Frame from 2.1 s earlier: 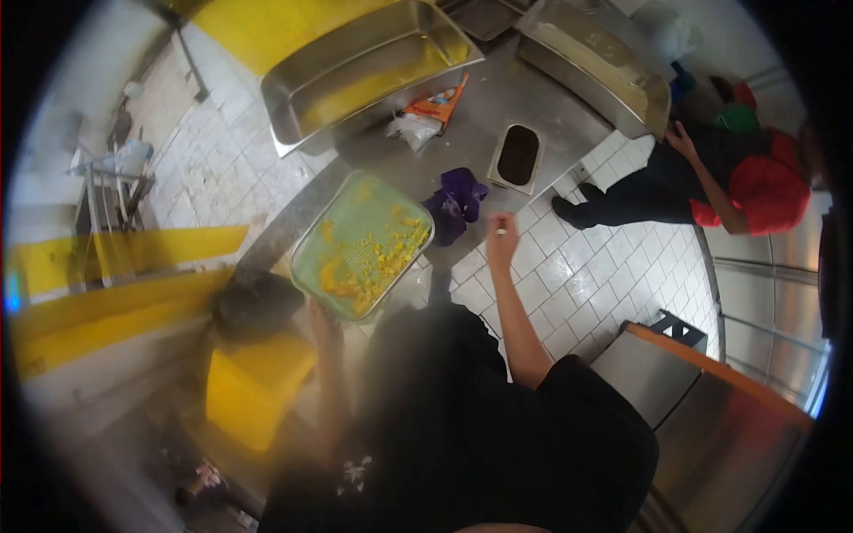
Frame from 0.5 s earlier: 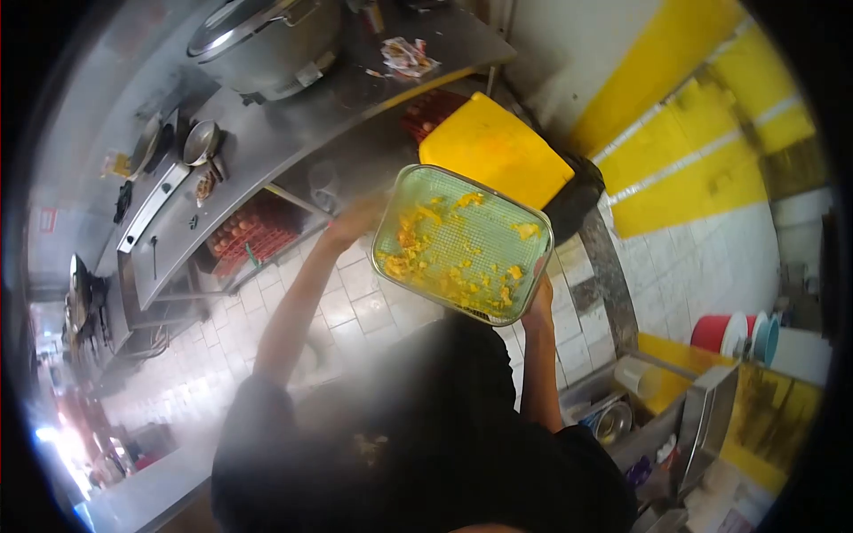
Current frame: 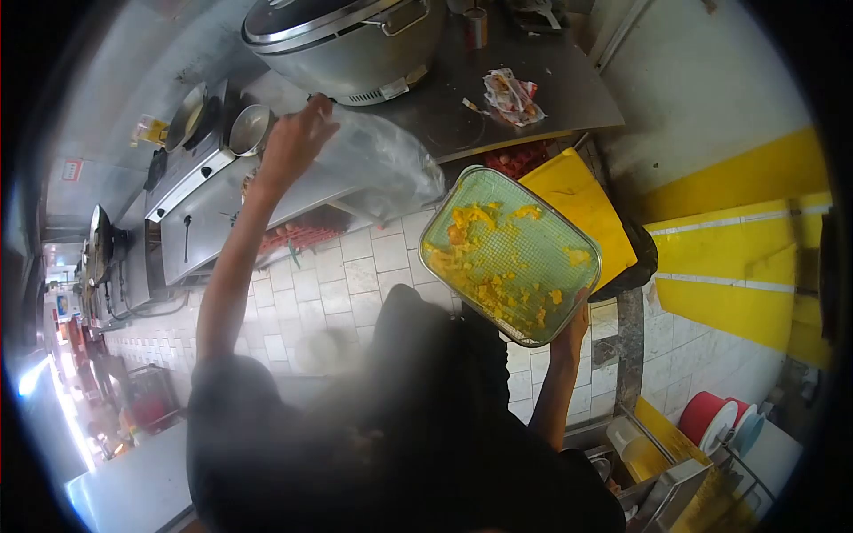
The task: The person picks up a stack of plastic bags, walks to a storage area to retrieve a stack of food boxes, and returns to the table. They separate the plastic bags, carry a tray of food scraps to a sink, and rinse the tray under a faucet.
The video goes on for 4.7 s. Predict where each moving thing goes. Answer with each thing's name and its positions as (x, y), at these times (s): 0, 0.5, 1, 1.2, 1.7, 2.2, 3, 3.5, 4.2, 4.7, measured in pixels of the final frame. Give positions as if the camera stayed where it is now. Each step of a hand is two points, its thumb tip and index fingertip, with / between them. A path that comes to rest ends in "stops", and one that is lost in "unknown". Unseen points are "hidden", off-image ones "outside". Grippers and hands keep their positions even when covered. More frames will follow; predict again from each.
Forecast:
light green plastic tray: (510, 256) (392, 252) (379, 221) (388, 217) (377, 210) (367, 210) (374, 176) (310, 128) (331, 125) (302, 134)
wire mesh basket: (509, 255) (392, 252) (379, 221) (388, 217) (377, 207) (366, 206) (356, 170) (302, 148) (318, 143) (287, 149)
clear plastic bag: (373, 163) (301, 137) (301, 137) (301, 137) (280, 163) (307, 171) (300, 141) (272, 155) (271, 154) (259, 171)
left hand: (337, 142)/(330, 130) (321, 183)/(321, 181) (303, 195)/(308, 191) (303, 194)/(304, 189) (323, 231)/(326, 220) (389, 149)/(392, 145) (313, 167)/(313, 160) (291, 125)/(305, 138) (315, 131)/(316, 140) (280, 133)/(279, 143)
right hand: (587, 290)/(574, 280) (459, 278)/(452, 274) (425, 254)/(422, 248) (425, 255)/(422, 248) (413, 252)/(411, 240) (408, 242)/(401, 230) (415, 179)/(421, 184) (314, 117)/(325, 116) (335, 116)/(342, 108) (306, 112)/(310, 106)

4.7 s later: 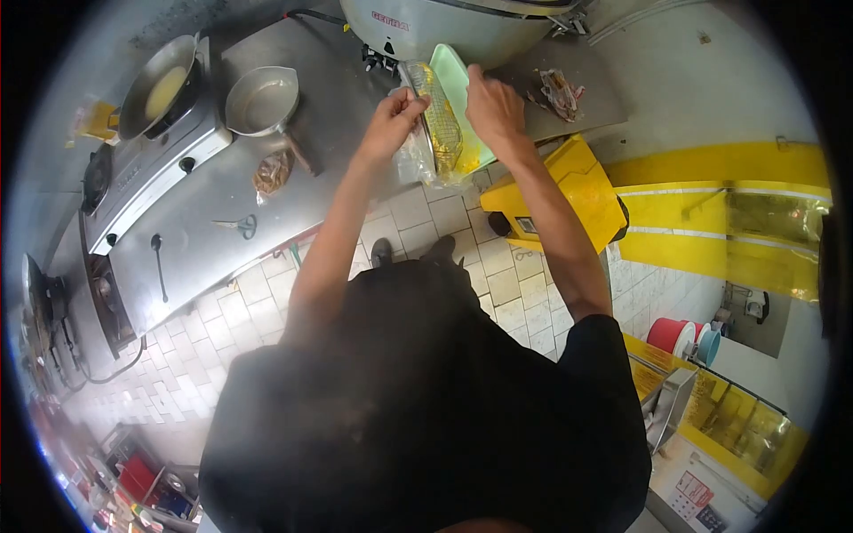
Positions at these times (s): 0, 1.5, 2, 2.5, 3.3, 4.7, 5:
light green plastic tray: (458, 109) (463, 96) (465, 95) (510, 127) (534, 122) (621, 124) (598, 94)
wire mesh basket: (436, 124) (435, 116) (434, 117) (456, 119) (483, 109) (483, 111) (487, 117)
clear plastic bag: (420, 149) (432, 143) (434, 143) (442, 144) (491, 131) (520, 118) (533, 116)
left hand: (425, 101)/(420, 113) (429, 96)/(435, 98) (425, 86)/(434, 93) (456, 95)/(460, 105) (487, 95)/(488, 102) (469, 92)/(462, 105) (462, 92)/(467, 108)
right hand: (476, 86)/(479, 79) (474, 75)/(477, 67) (481, 80)/(483, 67) (552, 119)/(561, 110) (566, 121)/(571, 115) (646, 154)/(642, 152) (616, 116)/(613, 117)

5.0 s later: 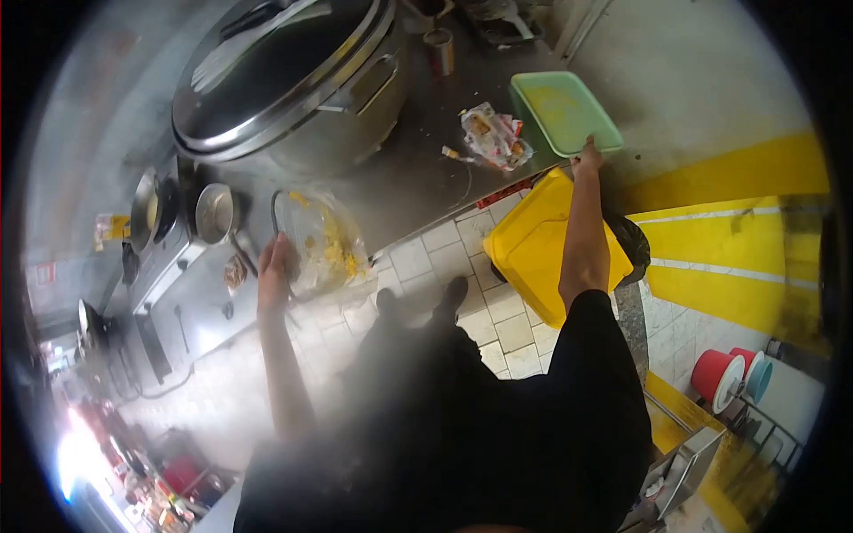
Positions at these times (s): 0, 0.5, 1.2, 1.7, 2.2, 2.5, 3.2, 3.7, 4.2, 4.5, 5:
light green plastic tray: (565, 113) (543, 100) stops
wire mesh basket: (315, 243) (303, 256) (250, 254) (292, 234) (318, 229) (305, 236) (296, 247) (277, 247) (261, 267) (249, 256) (243, 261)
clear plastic bag: (328, 247) (309, 279) (228, 263) (280, 251) (287, 266) (288, 267) (282, 266) (281, 270) (273, 278) (274, 271) (268, 258)
left hand: (276, 234)/(288, 244) (284, 243)/(294, 239) (224, 264)/(217, 258) (248, 225)/(259, 229) (251, 215)/(262, 218) (250, 217)/(260, 219) (237, 211)/(249, 210) (243, 208)/(254, 209) (242, 208)/(245, 206) (235, 199)/(242, 193) (225, 187)/(237, 176)
right hand: (589, 138)/(589, 140) (306, 241)/(289, 221) (272, 227)/(285, 230) (294, 201)/(314, 222) (332, 183)/(351, 211) (318, 198)/(329, 219) (298, 192)/(316, 219) (269, 200)/(291, 227) (247, 215)/(269, 236) (230, 201)/(250, 227) (228, 213)/(248, 237)

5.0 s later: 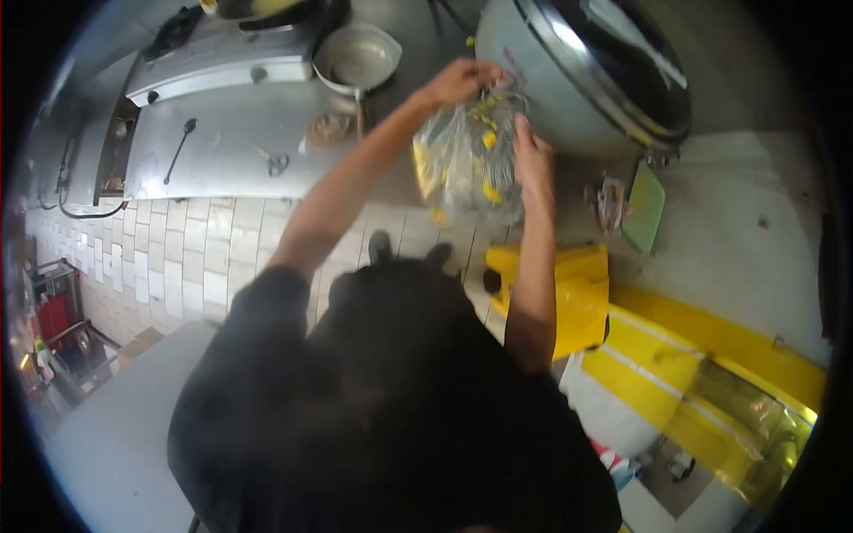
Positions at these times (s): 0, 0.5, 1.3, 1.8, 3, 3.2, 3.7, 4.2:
wire mesh basket: (482, 156) (501, 147) (488, 161) (501, 157) (499, 171) (485, 168) (462, 181) (525, 179)
clear plastic bag: (457, 163) (456, 160) (456, 170) (452, 159) (436, 172) (451, 168) (478, 168) (472, 162)
left hand: (498, 72)/(505, 74) (483, 83)/(483, 82) (492, 64)/(478, 74) (477, 95)/(475, 93) (484, 93)/(492, 94) (493, 99)/(501, 103) (497, 70)/(506, 84) (505, 65)/(516, 78)
right hand: (532, 113)/(524, 149) (518, 104)/(517, 133) (525, 116)/(524, 147) (542, 130)/(539, 160) (559, 138)/(549, 173) (527, 156)/(522, 189) (426, 198)/(437, 213) (610, 197)/(589, 216)

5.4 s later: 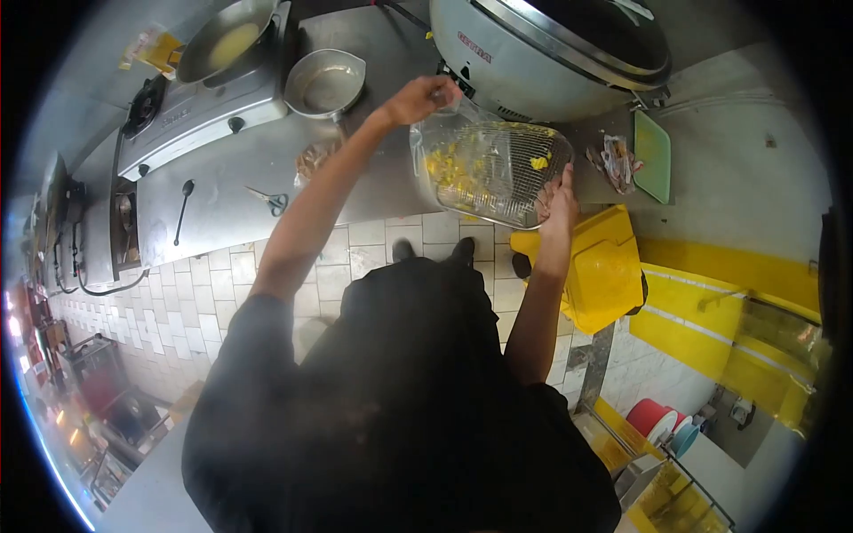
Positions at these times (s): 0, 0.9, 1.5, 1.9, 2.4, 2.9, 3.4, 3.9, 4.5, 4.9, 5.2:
wire mesh basket: (504, 173) (661, 227) (662, 157) stops
clear plastic bag: (457, 157) (467, 149) (490, 145) (504, 153) (428, 268) (386, 321) (430, 294) (498, 224) hidden hidden hidden
left hand: (447, 99)/(457, 95) (442, 68)/(449, 68) (446, 66)/(443, 67) (452, 86)/(455, 83) (349, 317)/(359, 282) (360, 334)/(359, 317) (420, 302)/(421, 295) (458, 214)/(458, 208) (467, 256)/(468, 255) (437, 321)/(433, 325) (448, 309)/(446, 309)
right hand: (574, 169)/(561, 193) (713, 248)/(696, 268) (668, 179)/(674, 183) (578, 185)/(577, 183) (541, 242)/(538, 241) (418, 292)/(420, 294) (462, 284)/(463, 283) (514, 210)/(515, 211) (595, 234)/(589, 233) (667, 206)/(663, 205) (665, 204)/(662, 202)

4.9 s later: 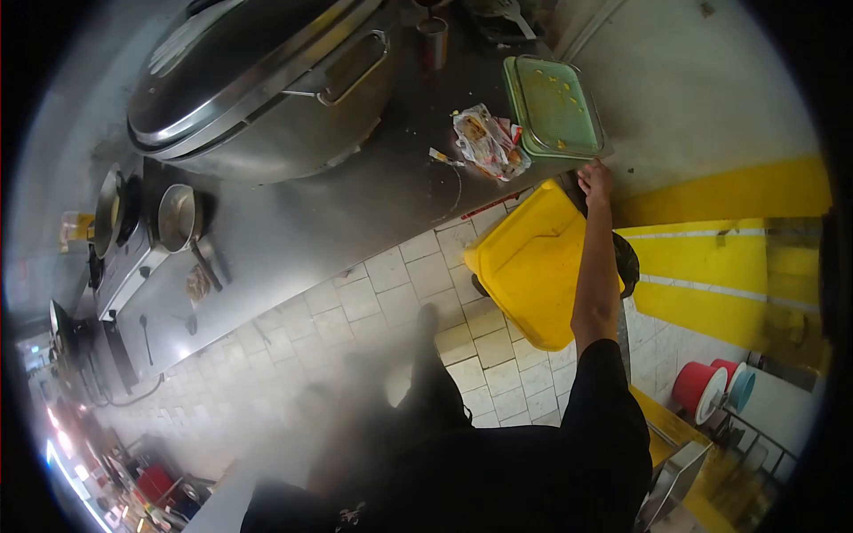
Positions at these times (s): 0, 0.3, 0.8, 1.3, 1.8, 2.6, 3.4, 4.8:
light green plastic tray: (553, 109) (553, 109) (560, 123) (603, 270) (623, 442) (707, 383) (763, 232) (691, 99)
wire mesh basket: (560, 107) (560, 107) (567, 120) (609, 269) (627, 442) (710, 383) (764, 230) (690, 97)
left hand: (363, 386)/(364, 388) (360, 376)/(362, 374) (351, 386)/(353, 382) (358, 393)/(359, 389) (461, 379)/(456, 373) (736, 383)/(743, 369) (720, 287)/(717, 288) (750, 200)/(747, 204)
right hand: (597, 160)/(595, 160) (596, 158)/(594, 157) (595, 171)/(594, 171) (608, 323)/(606, 316) (595, 471)/(597, 466) (685, 415)/(685, 412) (762, 259)/(759, 256) (704, 111)/(701, 111)

